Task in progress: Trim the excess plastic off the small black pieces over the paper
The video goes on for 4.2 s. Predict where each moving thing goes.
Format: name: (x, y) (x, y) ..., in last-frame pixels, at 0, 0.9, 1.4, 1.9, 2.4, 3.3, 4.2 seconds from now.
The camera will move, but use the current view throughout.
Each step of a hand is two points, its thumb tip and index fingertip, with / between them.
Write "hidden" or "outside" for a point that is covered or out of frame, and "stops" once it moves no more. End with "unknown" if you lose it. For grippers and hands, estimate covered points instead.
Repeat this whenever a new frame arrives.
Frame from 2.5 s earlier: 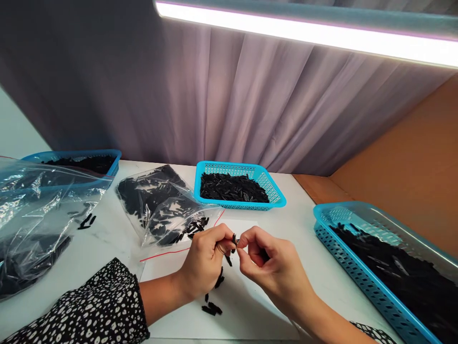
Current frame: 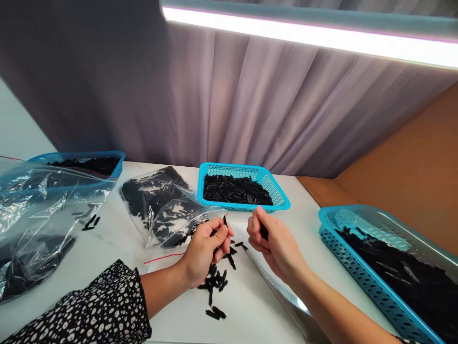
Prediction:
left hand: (235, 223)/(231, 236) (242, 240)/(236, 240) (245, 234)/(238, 239) (236, 232)/(236, 228) (237, 231)/(235, 226) (233, 232)/(235, 227) (234, 223)/(228, 230)
right hand: (253, 208)/(254, 231) (246, 227)/(244, 231) (248, 223)/(248, 231) (263, 214)/(266, 226) (242, 233)/(235, 231) (250, 225)/(246, 226) (248, 227)/(242, 227)

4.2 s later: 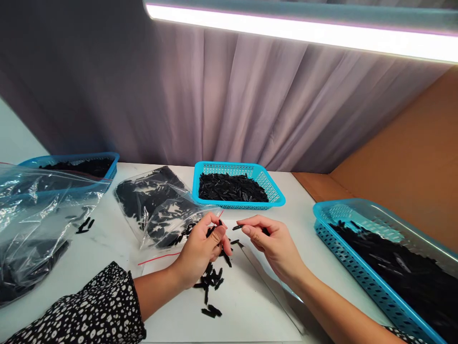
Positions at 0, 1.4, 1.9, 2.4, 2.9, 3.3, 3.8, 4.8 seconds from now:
handful of small black plastic pieces: (214, 235) (220, 236) (223, 250) (218, 245) (218, 240) (217, 238) (218, 241) (220, 237)
small bunch of black plastic pieces: (264, 231) (260, 235) (259, 237) (262, 234) (261, 233) (261, 240) (258, 239) (261, 235)
left hand: (228, 222)/(222, 229) (235, 226)/(233, 240) (236, 233)/(233, 253) (229, 223)/(234, 233) (232, 224)/(227, 235) (230, 222)/(223, 231) stops
right hand: (241, 225)/(236, 226) (252, 217)/(253, 227) (236, 233)/(229, 232) (241, 227)/(239, 235) (241, 227)/(237, 230) (250, 218)/(252, 233) (234, 232)/(230, 234) (243, 223)/(245, 236)

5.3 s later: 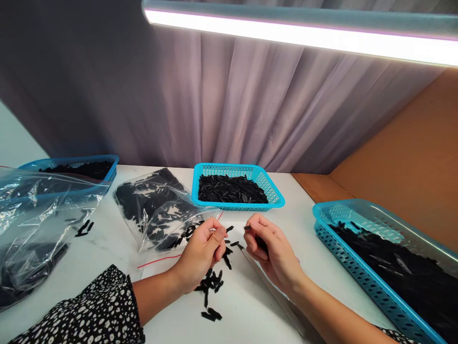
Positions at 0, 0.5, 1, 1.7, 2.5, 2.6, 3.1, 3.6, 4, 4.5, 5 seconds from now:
left hand: (229, 224)/(222, 238) (231, 227)/(225, 241) (235, 232)/(229, 237) (230, 231)/(231, 238) (233, 241)/(232, 234) (236, 240)/(233, 234) (235, 228)/(237, 236) (238, 232)/(229, 208) (235, 214)/(240, 216) (234, 214)/(230, 225) (239, 229)/(237, 225)
right hand: (250, 219)/(253, 233) (236, 233)/(231, 234) (238, 233)/(231, 232) (238, 230)/(232, 232) (276, 210)/(274, 213) (315, 208)/(313, 209) (266, 186)/(262, 190) (235, 223)/(224, 221) (245, 223)/(240, 221) (243, 225)/(242, 221) (247, 223)/(244, 223)

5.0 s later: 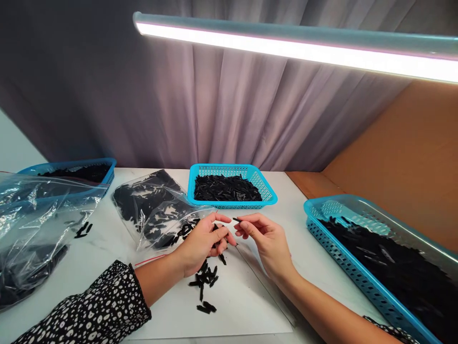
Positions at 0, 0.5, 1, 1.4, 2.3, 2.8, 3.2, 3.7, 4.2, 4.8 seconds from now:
long thin white stick: (264, 285) (264, 285) (264, 285) (264, 283) (308, 238) (294, 270) (285, 285) (282, 286) (279, 286) (267, 298)
left hand: (232, 227)/(231, 223) (233, 224)/(235, 215) (233, 227)/(233, 223) (232, 222)/(228, 228) (227, 219)/(222, 230) (227, 220)/(223, 229) (228, 220)/(225, 233) (228, 220)/(226, 232) (230, 220)/(228, 231) (231, 219)/(228, 235)
right hand: (240, 221)/(237, 221) (244, 218)/(242, 225) (240, 221)/(240, 228) (234, 239)/(239, 247) (261, 210)/(250, 204) (240, 242)/(242, 243) (242, 247)/(232, 246) (242, 244)/(237, 249) (241, 244)/(238, 251) (243, 244)/(233, 250)

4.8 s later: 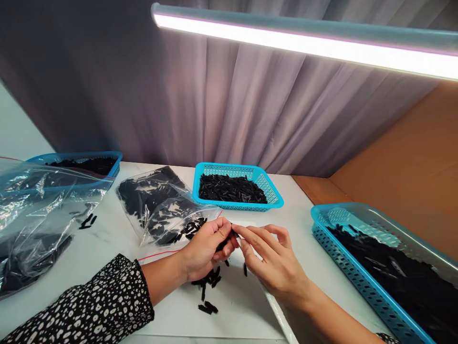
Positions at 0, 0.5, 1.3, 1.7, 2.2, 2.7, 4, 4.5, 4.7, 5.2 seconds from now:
long thin white stick: (272, 301) (285, 290) (274, 294) (291, 287) (290, 290) (290, 289) (287, 291) (280, 296) (276, 300) (302, 287)
right hand: (249, 245)/(238, 251) (249, 243)/(246, 251) (247, 245)/(239, 251) (256, 237)/(247, 240) (248, 246)/(244, 251) (249, 246)/(246, 252) (251, 244)/(246, 252) (249, 247)/(241, 253) (252, 243)/(240, 249) (251, 241)/(252, 246)

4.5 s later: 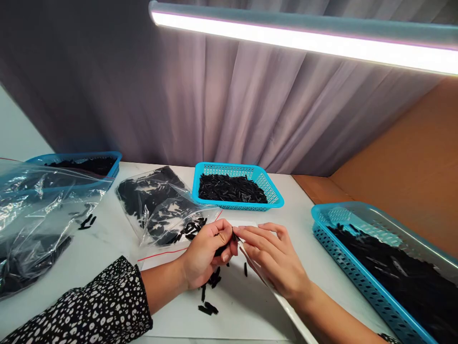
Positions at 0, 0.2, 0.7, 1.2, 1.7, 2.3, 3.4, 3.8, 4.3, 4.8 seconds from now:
long thin white stick: (280, 297) (276, 301) (302, 288) (296, 291) (292, 294) (273, 302) (264, 288) stops
handful of small black plastic pieces: (223, 247) (225, 247) (223, 238) (223, 238) (224, 244) (221, 247) (224, 242) (223, 248) (220, 246) (218, 233)
left hand: (239, 224)/(232, 238) (240, 223)/(234, 240) (239, 223)/(233, 232) (238, 221)/(230, 233) (237, 222)/(231, 236) (236, 227)/(233, 237) (244, 227)/(234, 239) (238, 221)/(233, 237) (226, 212)/(235, 219) (235, 224)/(233, 223)
right hand: (249, 248)/(241, 254) (251, 244)/(240, 250) (251, 241)/(252, 247) (249, 244)/(247, 251) (248, 248)/(244, 252) (246, 247)/(241, 260) (240, 223)/(237, 235) (238, 226)/(238, 231) (231, 236)/(222, 234) (241, 231)/(235, 231)

